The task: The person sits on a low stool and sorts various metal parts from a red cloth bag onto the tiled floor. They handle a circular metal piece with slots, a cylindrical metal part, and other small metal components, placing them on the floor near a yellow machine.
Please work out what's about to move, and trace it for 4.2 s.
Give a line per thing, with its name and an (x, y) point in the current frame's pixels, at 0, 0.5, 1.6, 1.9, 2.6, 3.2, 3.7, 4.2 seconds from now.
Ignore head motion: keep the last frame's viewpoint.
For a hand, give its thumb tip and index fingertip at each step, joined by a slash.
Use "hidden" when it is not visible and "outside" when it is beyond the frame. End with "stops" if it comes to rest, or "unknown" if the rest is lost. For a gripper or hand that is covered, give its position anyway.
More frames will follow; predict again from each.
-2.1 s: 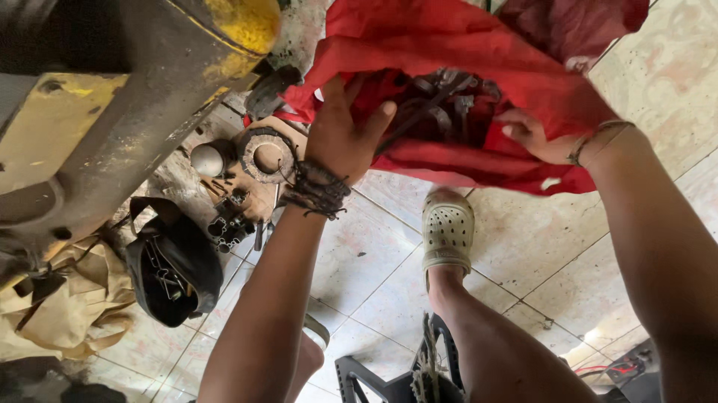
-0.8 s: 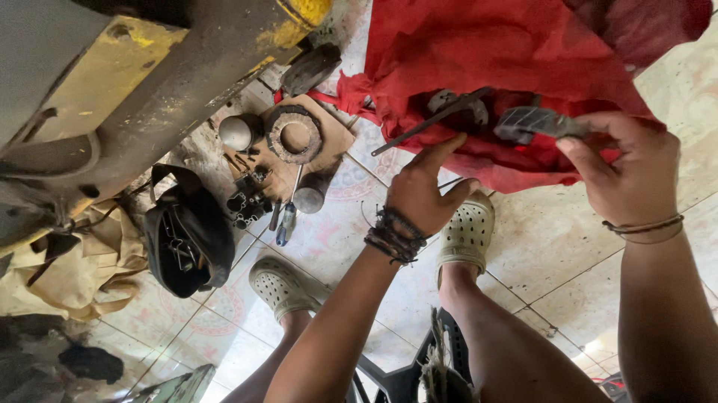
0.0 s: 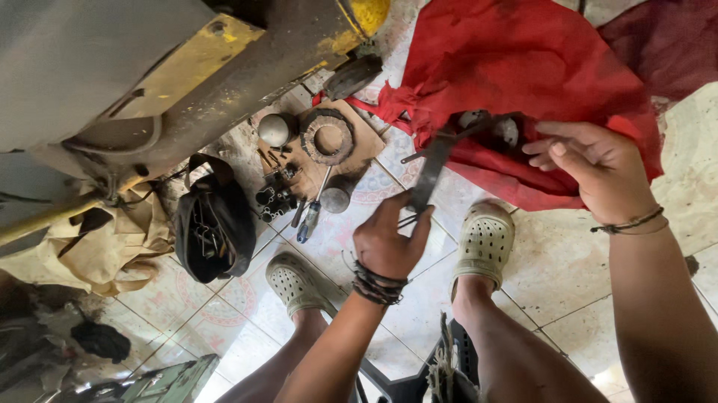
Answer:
red cloth bag: (522, 90) (522, 90) (543, 80) (537, 77) (542, 88) (550, 85) stops
curved metal brake shoe: (430, 174) (366, 130) (367, 115) stops
curved metal brake shoe: hidden hidden hidden hidden (551, 133) (568, 114) (452, 178) (414, 200)
left hand: (426, 206)/(412, 195) (381, 153)/(371, 156) (527, 158)/(529, 139) (528, 124)/(495, 142) (517, 135)/(501, 120) (517, 129)/(501, 153) (407, 142)/(427, 141) (388, 165)/(403, 173)
right hand: (553, 147)/(538, 128) (555, 147)/(542, 133) (552, 132)/(546, 126) (548, 107)/(547, 108) (554, 135)/(578, 112) (572, 177)/(581, 166) (480, 229)/(483, 205) (423, 223)/(422, 211)

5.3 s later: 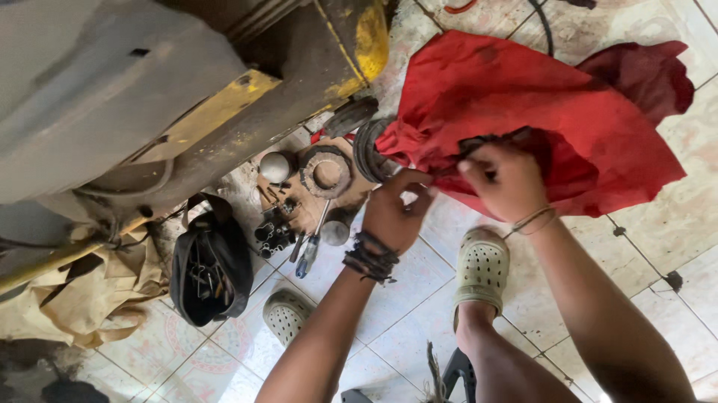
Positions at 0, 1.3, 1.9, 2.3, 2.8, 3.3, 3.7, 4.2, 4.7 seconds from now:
red cloth bag: (527, 118) (506, 106) (506, 103) (481, 113) (521, 99) (516, 100) (513, 102) (509, 118) (504, 124)
curved metal brake shoe: hidden hidden hidden hidden (496, 166) (510, 174) (507, 187) (422, 283) (325, 272)
left hand: (433, 187)/(429, 176) (413, 163)/(347, 123) (401, 162)/(332, 105) (384, 152)/(344, 117) (446, 164)/(427, 125) (460, 182)/(443, 140) (441, 164)/(392, 122) (419, 158)/(402, 133) (295, 207)/(286, 186)
right hand: (458, 168)/(465, 162) (499, 113)/(510, 93) (488, 78)/(511, 42) (418, 112)/(413, 114) (501, 154)/(498, 155) (522, 163)/(506, 159) (510, 170)/(505, 170) (436, 298)/(426, 283) (339, 273)/(335, 268)

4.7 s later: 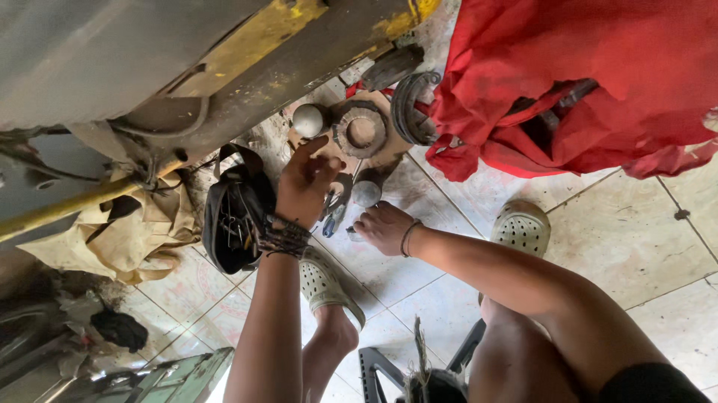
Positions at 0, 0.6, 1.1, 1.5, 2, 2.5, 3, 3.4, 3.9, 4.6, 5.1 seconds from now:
red cloth bag: (572, 84) (572, 84) (572, 84) (600, 54) (551, 61) (671, 96) (602, 123) stops
curved metal brake shoe: (357, 233) (356, 230) (364, 223) (371, 218) (379, 211) (379, 211) (379, 211) (379, 211) (379, 211) hidden hidden
thin hacksaw blade: (495, 118) (495, 118) (495, 118) (495, 118) (487, 111) outside hidden outside outside outside outside
slotted metal ring disc: hidden (341, 212) (352, 181) (362, 153) (376, 111) (382, 158) (312, 343) outside outside (332, 389) outside
left hand: (336, 160)/(327, 139) (341, 183)/(335, 166) (428, 181)/(427, 151) (528, 108)/(521, 69) (482, 88)/(456, 28) (535, 110)/(541, 16) (310, 327)/(296, 281) outside outside/(281, 396) (290, 378)/(301, 350) outside
right hand: (371, 234)/(367, 229) (373, 236)/(360, 220) (446, 210)/(443, 195) (584, 132)/(605, 134) (523, 107)/(512, 88) outside outside outside outside (345, 387)/(337, 368) (429, 395)/(419, 389)

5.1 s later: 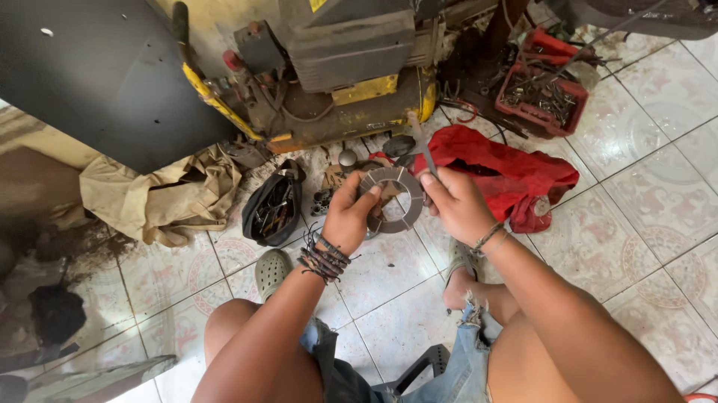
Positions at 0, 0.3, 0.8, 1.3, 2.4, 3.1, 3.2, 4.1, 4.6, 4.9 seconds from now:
thin hacksaw blade: (435, 174) (440, 193) (450, 192) (436, 197) (397, 199) (388, 201) stops
slotted metal ring disc: (392, 199) (407, 225) (402, 193) (390, 192) (368, 172) (361, 171) (361, 172) (359, 171) (352, 167) (355, 167)
left hand: (374, 189)/(381, 192) (395, 208)/(401, 208) (392, 219)/(393, 210) (380, 215)/(385, 213) (370, 198)/(374, 191) (365, 197)/(368, 191) (366, 197)/(369, 191) (362, 195)/(366, 189) stops
right hand: (423, 180)/(415, 195) (434, 197)/(432, 215) (441, 181)/(428, 186) (426, 184)/(417, 199) (400, 199)/(389, 202) (392, 202)/(383, 202) stops

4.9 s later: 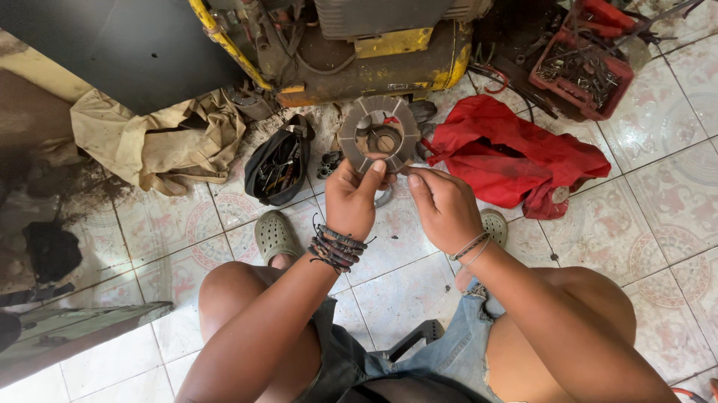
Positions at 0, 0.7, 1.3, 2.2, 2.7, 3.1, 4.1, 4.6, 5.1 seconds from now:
slotted metal ring disc: (378, 133) (368, 131) (370, 127) (371, 132) (365, 123) (367, 124) (386, 137) (381, 137) (388, 139)
left hand: (379, 163)/(382, 157) (369, 158)/(374, 152) (373, 154)/(379, 148) (374, 159)/(379, 153) (366, 154)/(370, 146) (369, 153)/(373, 147) (383, 165)/(386, 158) (382, 164)/(385, 157) (387, 166)/(391, 160)

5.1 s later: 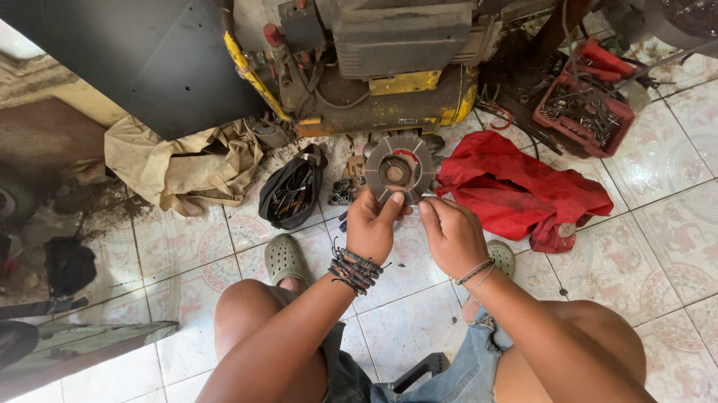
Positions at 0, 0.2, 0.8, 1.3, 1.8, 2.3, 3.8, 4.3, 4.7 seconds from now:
slotted metal ring disc: (399, 169) (385, 161) (395, 166) (389, 162) (390, 159) (394, 167) (385, 158) (403, 170) (404, 168)
left hand: (397, 194)/(401, 189) (388, 187)/(393, 182) (392, 191)/(396, 186) (388, 187)/(392, 182) (390, 185)/(396, 181) (392, 190)/(396, 186) (386, 184)/(390, 178) (400, 194)/(404, 189) (400, 193)/(404, 188)

